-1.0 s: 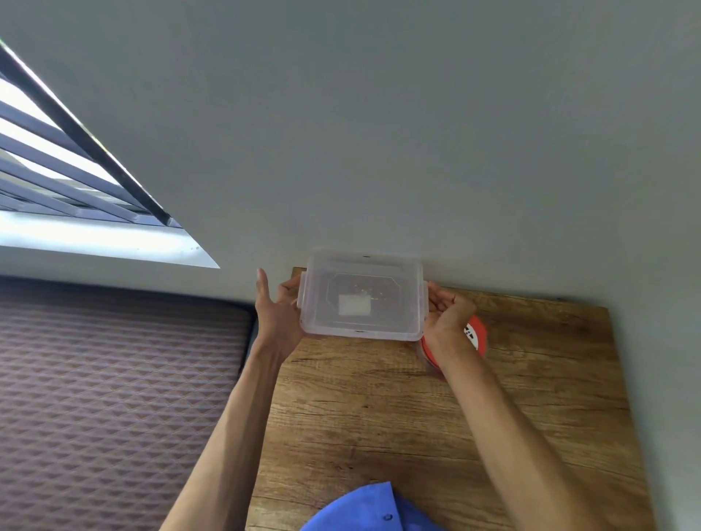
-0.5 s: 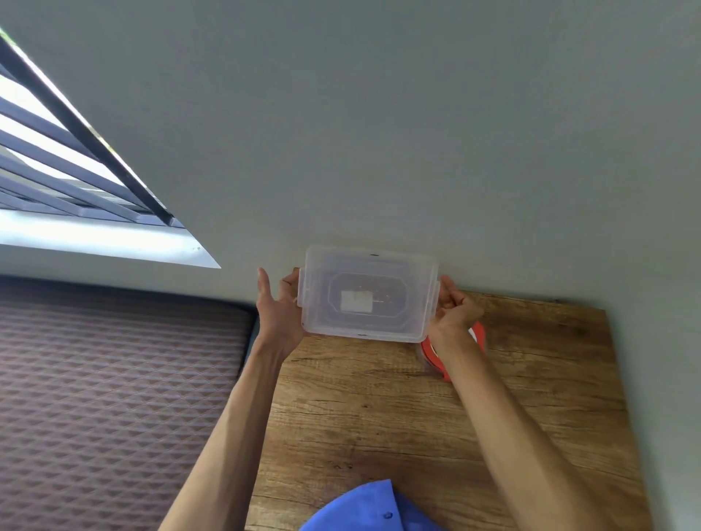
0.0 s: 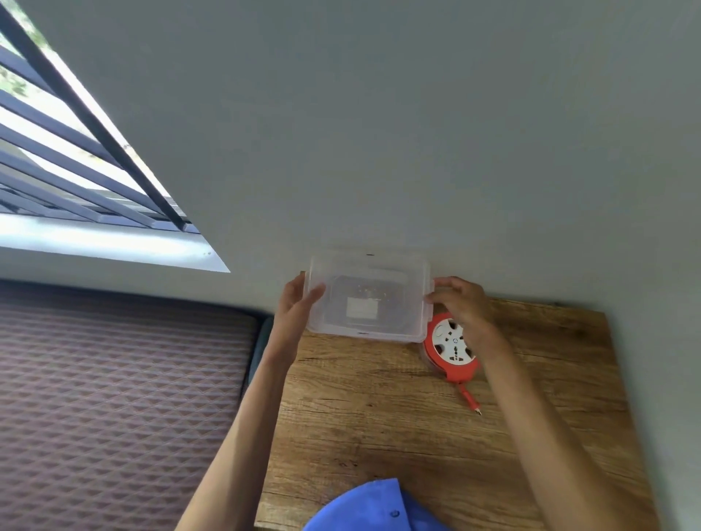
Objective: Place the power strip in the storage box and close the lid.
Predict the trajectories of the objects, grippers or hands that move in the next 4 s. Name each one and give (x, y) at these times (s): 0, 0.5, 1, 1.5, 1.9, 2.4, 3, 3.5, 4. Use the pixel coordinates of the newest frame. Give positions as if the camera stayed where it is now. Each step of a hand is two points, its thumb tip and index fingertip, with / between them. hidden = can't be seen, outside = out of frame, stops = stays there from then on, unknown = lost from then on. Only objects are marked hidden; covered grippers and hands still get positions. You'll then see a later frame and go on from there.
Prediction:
clear plastic box lid: (369, 296) (368, 380) (361, 387) (361, 383) (358, 389) (362, 387) (359, 298) (365, 301) (370, 297)
round red and white power strip reel: (452, 345) (452, 345) (452, 340) (402, 261) (352, 304) (358, 301) stops
left hand: (318, 283)/(314, 275) (313, 389)/(309, 369) (308, 397)/(303, 396) (306, 412)/(297, 405) (297, 411)/(298, 408) (299, 384)/(301, 368) (321, 292)/(296, 271) (309, 286)/(307, 287) (315, 282)/(313, 302)
right hand: (425, 299)/(429, 287) (428, 391)/(432, 384) (448, 356)/(462, 352) (405, 258)/(416, 227) (356, 291)/(361, 273) (406, 450)/(398, 398) (412, 271)/(412, 271) (407, 295)/(405, 299) (417, 290)/(428, 292)

